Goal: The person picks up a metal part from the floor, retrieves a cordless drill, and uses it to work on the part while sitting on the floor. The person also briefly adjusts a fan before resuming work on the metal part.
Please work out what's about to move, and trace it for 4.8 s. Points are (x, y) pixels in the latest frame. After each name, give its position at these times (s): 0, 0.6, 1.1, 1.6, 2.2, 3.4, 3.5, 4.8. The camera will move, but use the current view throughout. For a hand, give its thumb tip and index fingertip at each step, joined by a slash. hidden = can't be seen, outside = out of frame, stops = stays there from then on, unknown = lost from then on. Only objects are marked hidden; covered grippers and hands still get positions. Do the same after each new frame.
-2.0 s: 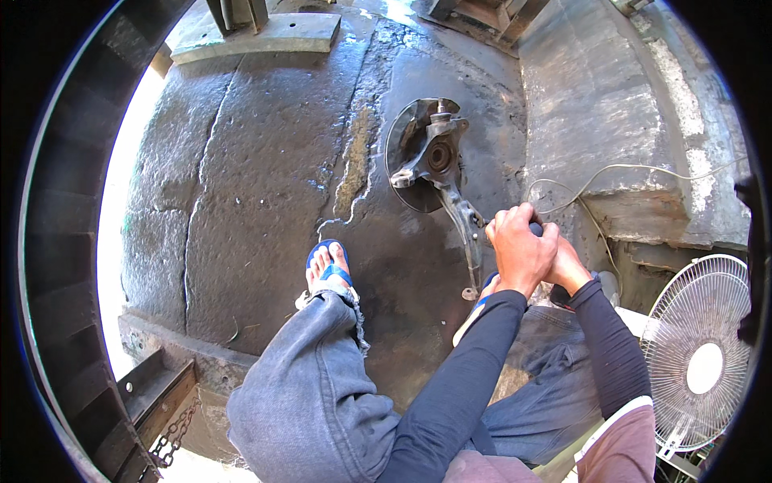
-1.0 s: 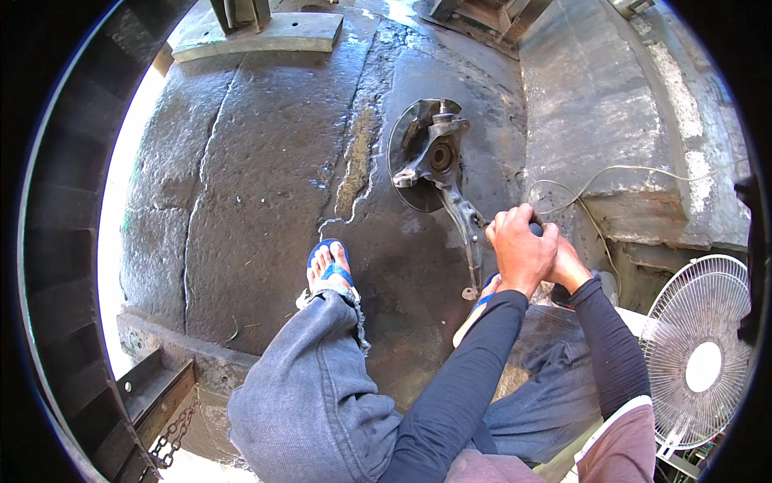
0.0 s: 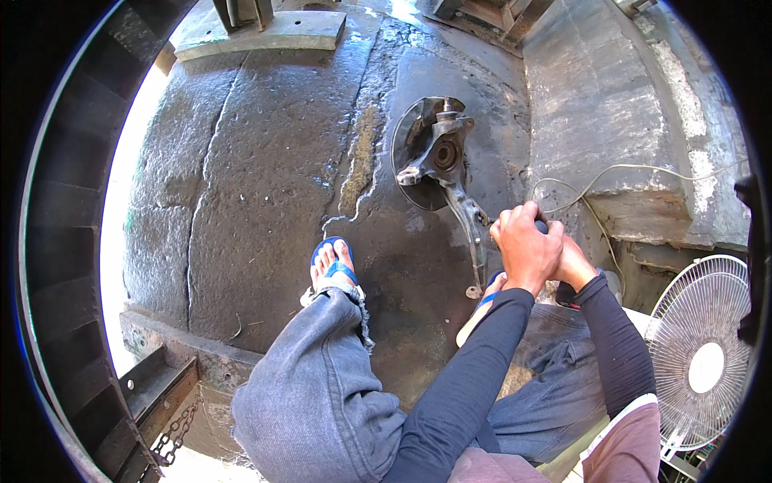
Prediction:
black and red cordless drill: (538, 233) (536, 225) (539, 225) (551, 233) (495, 263) (440, 258) (442, 259) (454, 260)
left hand: (551, 222)/(540, 221) (547, 213)/(536, 214) (550, 213)/(537, 212) (564, 227)/(552, 221) (512, 282)/(504, 272) (455, 277)/(444, 267) (456, 279)/(446, 267) (465, 279)/(457, 263)
right hand: (525, 259)/(528, 237) (524, 253)/(525, 230) (526, 253)/(529, 231) (530, 257)/(533, 236) (478, 317)/(493, 292) (436, 393)/(430, 384) (437, 392)/(431, 383) (441, 393)/(442, 382)

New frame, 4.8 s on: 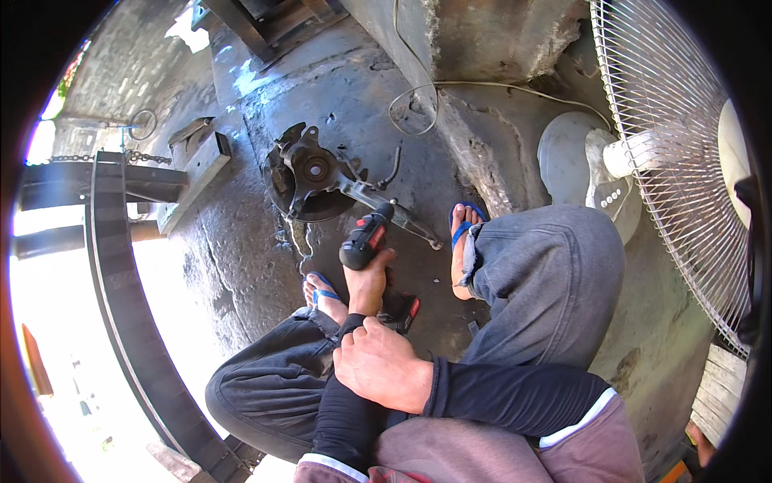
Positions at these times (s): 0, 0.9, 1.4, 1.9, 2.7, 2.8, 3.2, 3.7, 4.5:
left hand: (387, 250)/(375, 240) (390, 253)/(380, 238) (384, 249)/(372, 235) (381, 251)/(372, 239) (374, 257)/(366, 241) (372, 258)/(364, 242) (370, 252)/(363, 237) (368, 252)/(363, 239) (361, 250)/(361, 239)
right hand: (353, 366)/(356, 357) (359, 361)/(362, 354) (361, 359)/(365, 354) (362, 360)/(366, 354) (335, 269)/(344, 233) (335, 279)/(344, 237) (340, 270)/(387, 226) stops

